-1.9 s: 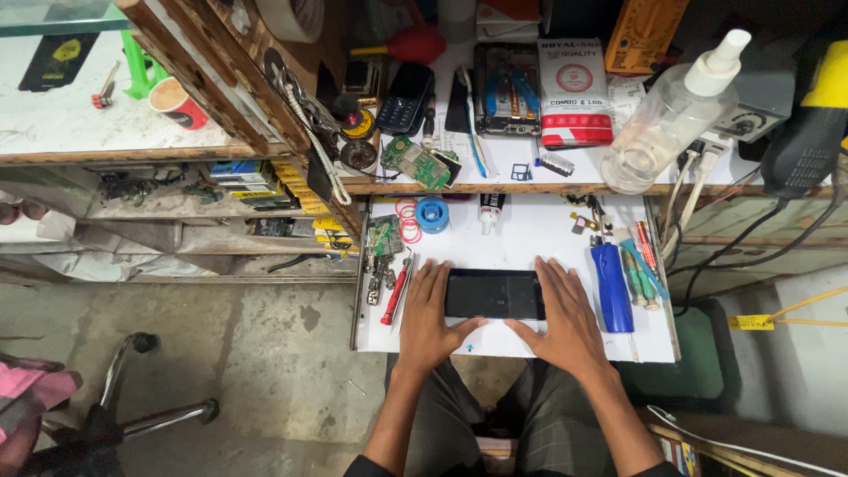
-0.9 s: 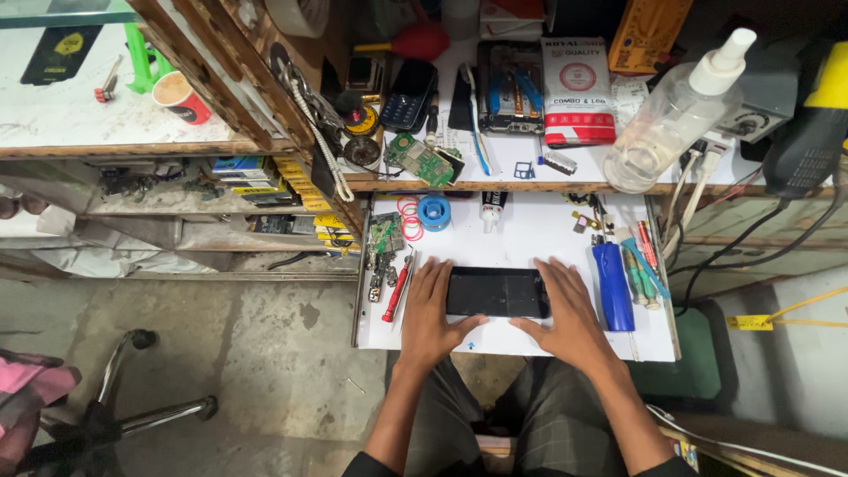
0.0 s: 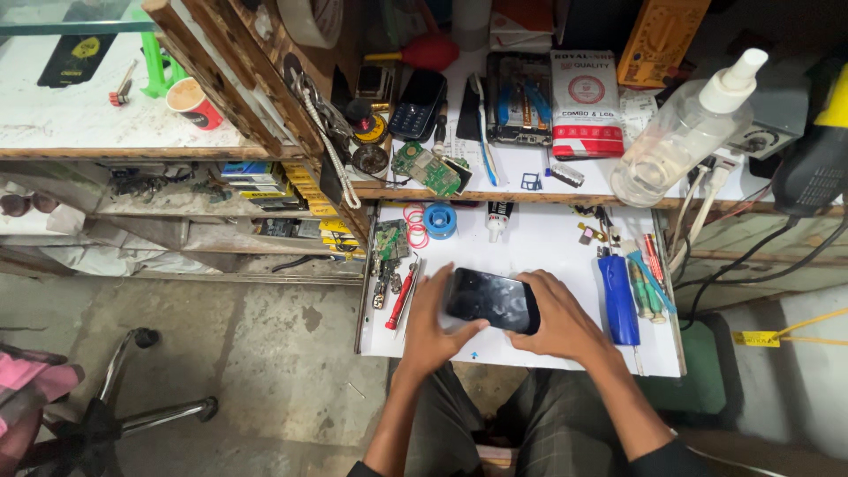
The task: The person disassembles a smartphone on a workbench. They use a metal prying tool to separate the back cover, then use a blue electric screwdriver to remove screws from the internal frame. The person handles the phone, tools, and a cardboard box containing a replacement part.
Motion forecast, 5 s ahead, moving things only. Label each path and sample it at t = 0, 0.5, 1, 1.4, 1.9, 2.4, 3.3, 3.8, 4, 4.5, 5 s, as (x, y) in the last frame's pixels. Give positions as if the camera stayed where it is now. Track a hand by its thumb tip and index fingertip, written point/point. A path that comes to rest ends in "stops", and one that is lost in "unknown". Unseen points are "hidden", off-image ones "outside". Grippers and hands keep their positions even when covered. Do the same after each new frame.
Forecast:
blue smartphone with cracked black screen: (492, 301) (500, 296) (496, 298) (489, 295) (498, 293) (492, 299) (534, 291) (537, 290) (530, 289) (500, 296) (498, 291)
left hand: (483, 325)/(449, 268) (481, 321)/(494, 258) (487, 339)/(493, 265) (481, 330)/(476, 260) (464, 282)/(483, 275) (451, 276)/(485, 275) (454, 279)/(465, 299) (456, 280)/(464, 295) (461, 282)/(465, 294) (477, 301)/(486, 284) (473, 295)/(480, 275)
right hand: (511, 336)/(516, 278) (506, 338)/(510, 285) (507, 325)/(514, 276) (486, 350)/(494, 266) (510, 306)/(530, 266) (509, 316)/(505, 302) (573, 300)/(518, 289) (574, 300)/(521, 284) (567, 303)/(520, 285) (495, 332)/(506, 279) (509, 319)/(517, 281)

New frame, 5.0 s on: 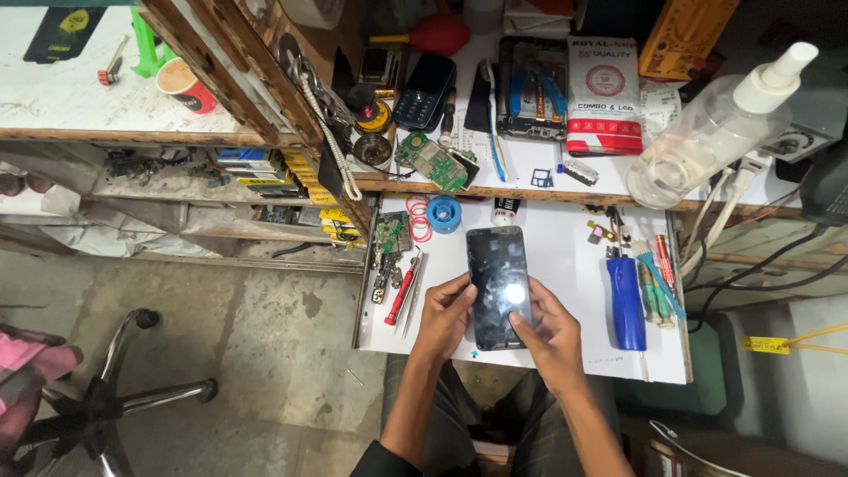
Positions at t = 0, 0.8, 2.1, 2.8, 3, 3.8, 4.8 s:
left hand: (475, 290)/(483, 270) (472, 285)/(483, 267) (466, 288)/(491, 279) (470, 291)/(495, 281) (472, 291)/(495, 280) (486, 299)/(487, 263) (473, 279)/(510, 264)
right hand: (512, 317)/(521, 278) (509, 318)/(522, 282) (508, 323)/(511, 313) (511, 326)/(512, 319) (509, 326)/(513, 318) (540, 317)/(492, 309) (516, 300)/(531, 264)

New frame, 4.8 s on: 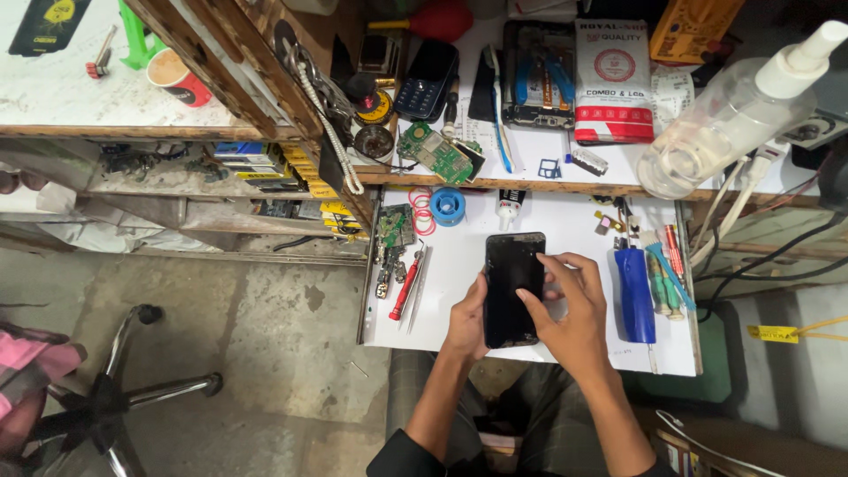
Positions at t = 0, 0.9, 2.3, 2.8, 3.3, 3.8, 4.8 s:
metal tweezers (prying tool): (419, 288) (419, 288) (419, 288) (422, 288) (488, 283) (604, 229) (597, 223)
left hand: (478, 272)/(515, 256) (488, 279)/(527, 266) (493, 275)/(527, 267) (483, 262)/(543, 267) (482, 268)/(516, 261) (481, 260)/(533, 257) (482, 274)/(540, 271)
right hand: (522, 293)/(537, 256) (529, 282)/(543, 249) (449, 291)/(430, 283) (427, 296)/(429, 293) (478, 266)/(466, 261) (600, 234)/(589, 225) (583, 229)/(579, 227)

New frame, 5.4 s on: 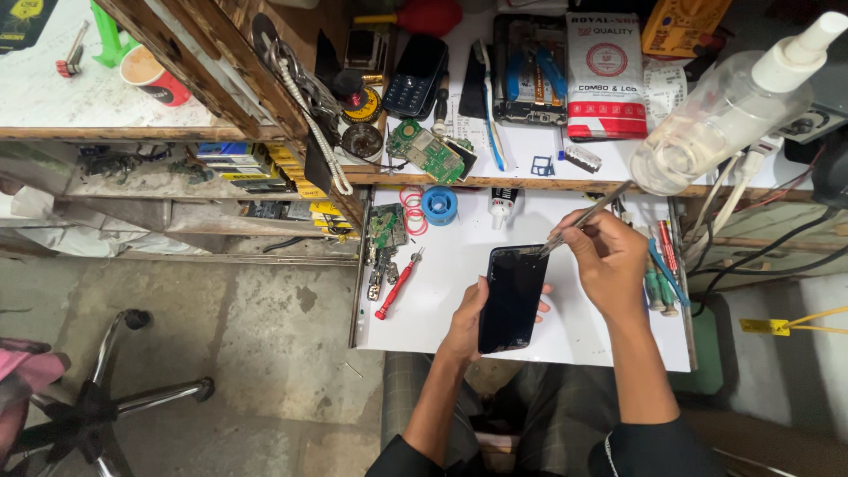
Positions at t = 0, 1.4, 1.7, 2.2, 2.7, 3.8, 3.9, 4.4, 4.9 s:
blue smartphone with cracked black screen: (513, 298) (514, 299) (514, 301) (513, 302) (512, 300) (519, 297) (517, 298) (514, 300) (497, 307)
metal tweezers (prying tool): (587, 217) (577, 204) (596, 212) (605, 232) (581, 214) (586, 218) (583, 219) (566, 217) (589, 244)
left hand: (479, 274)/(534, 271) (484, 275)/(537, 277) (484, 279)/(535, 281) (483, 281)/(535, 281) (477, 277)/(535, 275) (491, 271)/(478, 242) (503, 274)/(486, 241) (524, 252)/(515, 249) (491, 253)/(489, 263)
right hand: (564, 228)/(563, 226) (558, 215)/(557, 218) (572, 222)/(571, 222) (576, 243)/(572, 240) (563, 221)/(564, 229) (570, 217)/(570, 224) (564, 219)/(566, 225) (550, 219)/(552, 223) (569, 244)/(566, 246)

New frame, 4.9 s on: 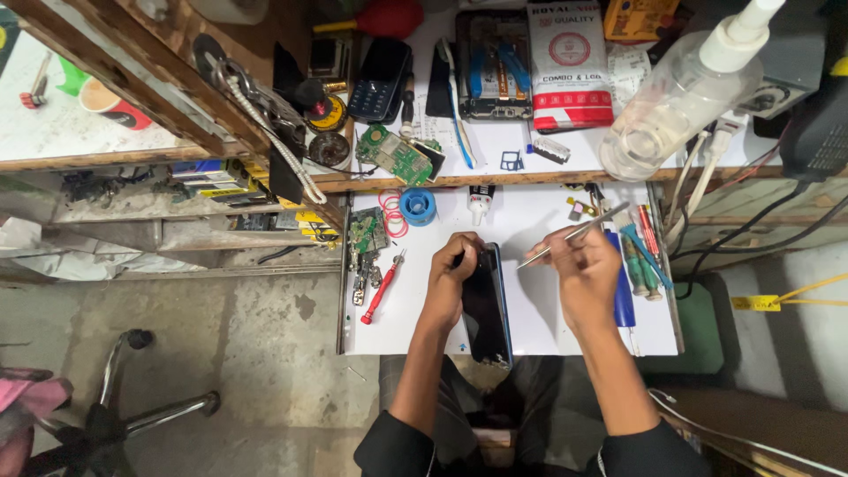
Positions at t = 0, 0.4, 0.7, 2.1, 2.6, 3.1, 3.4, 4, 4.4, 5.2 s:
blue smartphone with cracked black screen: (486, 303) (486, 304) (491, 299) (493, 294) (504, 274) (503, 275) (501, 278) stops
metal tweezers (prying tool): (572, 235) (547, 272) (548, 289) (543, 296) (547, 306) (528, 317) (526, 320) (629, 294) (606, 278) (585, 268)
left hand: (477, 249)/(476, 260) (476, 250)/(472, 261) (487, 252)/(472, 259) (495, 260)/(471, 263) (540, 271)/(472, 223) (531, 287)/(484, 236) (530, 303)/(483, 242) (522, 315)/(499, 245) (526, 320)/(507, 248) (523, 319)/(513, 246)
right hand: (552, 236)/(550, 238) (519, 275)/(522, 279) (520, 290)/(522, 295) (516, 307)/(518, 299) (517, 306)/(519, 302) (499, 314)/(499, 309) (496, 321)/(497, 315) (613, 287)/(611, 280) (578, 276)/(580, 272) (554, 258)/(559, 265)

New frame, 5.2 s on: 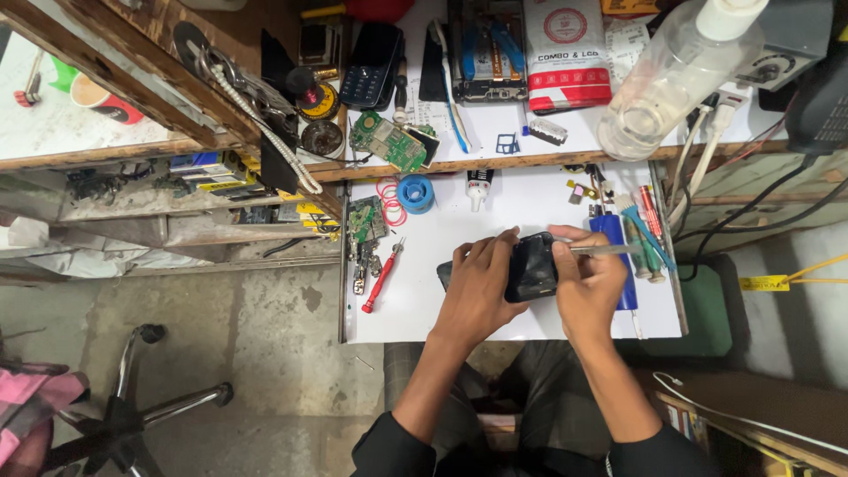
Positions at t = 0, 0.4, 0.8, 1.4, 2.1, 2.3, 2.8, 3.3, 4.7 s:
blue smartphone with cracked black screen: (505, 269) (504, 281) (501, 284) (487, 275) (477, 274) (480, 268) (464, 271) stops
metal tweezers (prying tool): (587, 252) (596, 245) (586, 236) (579, 280) (556, 321) (563, 319) (546, 311) (544, 293) (544, 310)
left hand: (525, 305)/(514, 231) (520, 313)/(525, 251) (511, 312)/(528, 255) (502, 268)/(437, 216) (506, 288)/(446, 233) (494, 273)/(415, 240) (486, 256)/(436, 250) (490, 257)/(436, 248) (491, 261)/(443, 252)
right hand: (556, 243)/(561, 250) (567, 245)/(570, 245) (556, 249)/(557, 255) (545, 273)/(546, 278) (524, 307)/(529, 316) (529, 302)/(535, 312) (515, 303)/(519, 307) (517, 289)/(520, 293) (518, 303)/(516, 297)

